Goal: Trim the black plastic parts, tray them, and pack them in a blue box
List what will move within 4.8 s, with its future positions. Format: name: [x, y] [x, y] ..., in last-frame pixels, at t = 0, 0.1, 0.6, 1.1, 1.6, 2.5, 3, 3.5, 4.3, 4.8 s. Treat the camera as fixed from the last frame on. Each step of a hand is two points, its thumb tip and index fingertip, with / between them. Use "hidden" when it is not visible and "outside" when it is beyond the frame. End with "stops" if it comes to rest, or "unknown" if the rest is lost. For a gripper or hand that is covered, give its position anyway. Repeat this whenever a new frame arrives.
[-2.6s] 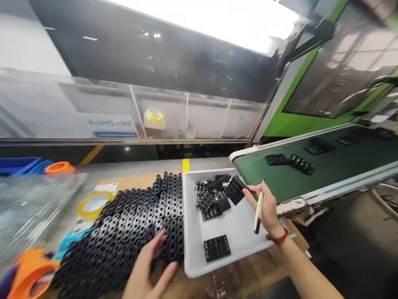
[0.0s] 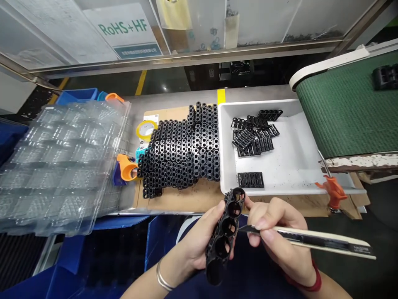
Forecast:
cream utility knife: [309, 240] [307, 237] [319, 241] [323, 242] [305, 224] [285, 203] [324, 236] [327, 228] [323, 223] [287, 264]
black plastic cell holder: [225, 235] [224, 235] [226, 236] [226, 236] [224, 232] [219, 212] [216, 215] [217, 217] [217, 219] [216, 224]
left hand: [229, 197]/[234, 216] [230, 198]/[236, 215] [230, 198]/[238, 210] [231, 197]/[239, 208] [230, 197]/[237, 219] [235, 218]/[231, 194] [235, 235]/[225, 190] [232, 250]/[227, 191] [234, 251]/[223, 193] [231, 234]/[227, 193]
right hand: [261, 225]/[263, 234] [261, 222]/[262, 228] [265, 220]/[265, 226] [265, 220]/[265, 228] [268, 222]/[266, 226] [243, 210]/[247, 213] [257, 216]/[257, 220] [273, 207]/[274, 211] [273, 203]/[275, 210] [245, 234]/[243, 243]

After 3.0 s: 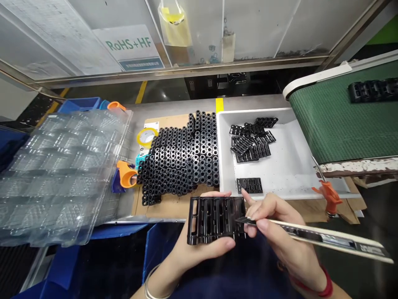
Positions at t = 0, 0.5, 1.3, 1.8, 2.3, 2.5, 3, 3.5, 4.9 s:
cream utility knife: [316, 238] [317, 229] [314, 225] [283, 265] [276, 267] [276, 267] [277, 266] [262, 210] [290, 206]
black plastic cell holder: [216, 220] [217, 222] [217, 224] [216, 229] [214, 231] [214, 232] [215, 231] [208, 214] [173, 145]
left hand: [234, 240]/[224, 196] [232, 253]/[227, 197] [234, 256]/[223, 199] [231, 239]/[226, 198] [227, 240]/[226, 201] [227, 241]/[226, 201] [226, 237]/[224, 199] [221, 217]/[210, 193] [178, 145]/[178, 149]
right hand: [256, 220]/[256, 224] [270, 211]/[271, 215] [269, 207]/[271, 214] [244, 239]/[242, 246] [240, 233]/[235, 248] [240, 234]/[236, 248] [239, 237]/[239, 250] [231, 211]/[235, 219] [269, 182]/[260, 183]

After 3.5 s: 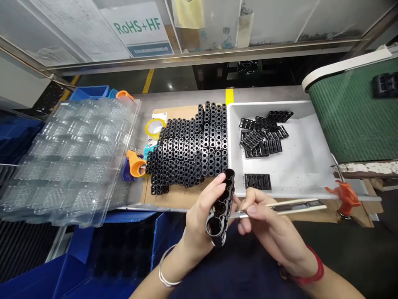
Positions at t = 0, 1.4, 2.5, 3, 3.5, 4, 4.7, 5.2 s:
cream utility knife: [281, 208] [309, 206] [357, 106] [362, 96] [348, 179] [304, 240] [366, 268] [373, 283]
black plastic cell holder: [221, 208] [182, 136] hidden hidden hidden hidden hidden hidden
black plastic cell holder: [386, 85] [386, 85] [394, 79] [383, 79] [280, 143] [257, 228] [256, 263] [257, 269]
left hand: [233, 211]/[225, 187] [188, 136]/[187, 140] [200, 134]/[200, 133] [192, 133]/[193, 133] [217, 194]/[210, 158] [253, 236]/[257, 204] [261, 261]/[262, 221] [254, 259]/[262, 227]
right hand: [247, 207]/[251, 216] [285, 179]/[274, 180] [355, 98]/[366, 98] [347, 96]/[372, 91] [311, 127]/[323, 134] [257, 207]/[277, 210] [289, 235]/[290, 236] [289, 243]/[291, 252]

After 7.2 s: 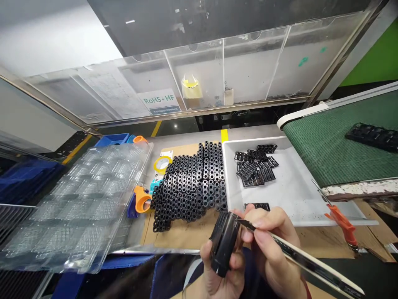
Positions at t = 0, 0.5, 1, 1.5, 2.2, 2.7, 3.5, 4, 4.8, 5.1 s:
cream utility knife: [302, 258] [302, 257] [314, 249] [281, 216] [263, 220] [264, 221] [277, 222] [270, 270] [274, 267] [284, 257]
black plastic cell holder: [225, 242] [225, 245] [218, 247] [209, 226] [222, 234] [224, 237] [214, 227] [212, 228] stops
left hand: [208, 239]/[232, 235] [208, 241]/[234, 244] [198, 260]/[223, 215] [189, 205]/[225, 196] [207, 211]/[243, 217] [208, 211]/[254, 238] [197, 210]/[234, 217] [193, 222]/[240, 232] [195, 223]/[243, 241] [195, 224]/[241, 240]
right hand: [255, 225]/[259, 232] [255, 228]/[261, 236] [279, 226]/[276, 220] [256, 218]/[262, 224] [242, 220]/[246, 235] [243, 222]/[249, 240] [260, 213]/[252, 221] [251, 263]/[238, 248] [249, 254]/[236, 247] [251, 242]/[240, 243]

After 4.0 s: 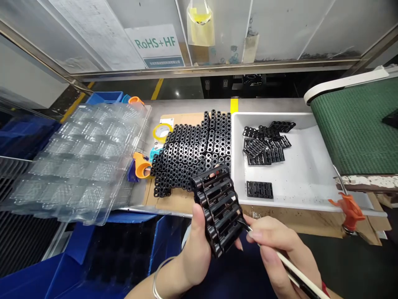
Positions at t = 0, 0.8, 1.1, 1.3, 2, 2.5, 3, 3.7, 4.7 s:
cream utility knife: [289, 267] [296, 266] [316, 260] [316, 271] [312, 268] [312, 266] [317, 266] [313, 269] [339, 226]
black plastic cell holder: [218, 209] [217, 210] [217, 212] [217, 212] [217, 210] [217, 209] [217, 210] [217, 210] [200, 195]
left hand: [197, 203]/[248, 216] [199, 205]/[251, 224] [198, 206]/[249, 224] [197, 205]/[249, 225] [197, 202]/[248, 225] [197, 206]/[247, 227] [197, 204]/[248, 228] [198, 204]/[250, 223] [218, 209]/[195, 177]
right hand: [260, 249]/[252, 239] [260, 241]/[248, 236] [266, 231]/[253, 232] [261, 237]/[250, 235] [260, 235]/[249, 235] [260, 233]/[250, 232] [261, 233]/[250, 233] [260, 235]/[248, 235] [293, 192]/[283, 189]

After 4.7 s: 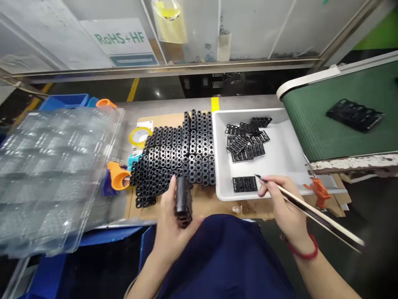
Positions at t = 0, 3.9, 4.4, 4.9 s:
cream utility knife: [309, 211] [256, 203] stops
black plastic cell holder: hidden [174, 250] [132, 235] [55, 225]
orange air blow gun: [319, 192] hidden hidden [218, 238]
left hand: [201, 213]/[177, 182] [169, 245]/[174, 239] [129, 237]/[127, 233] [73, 230]/[69, 213]

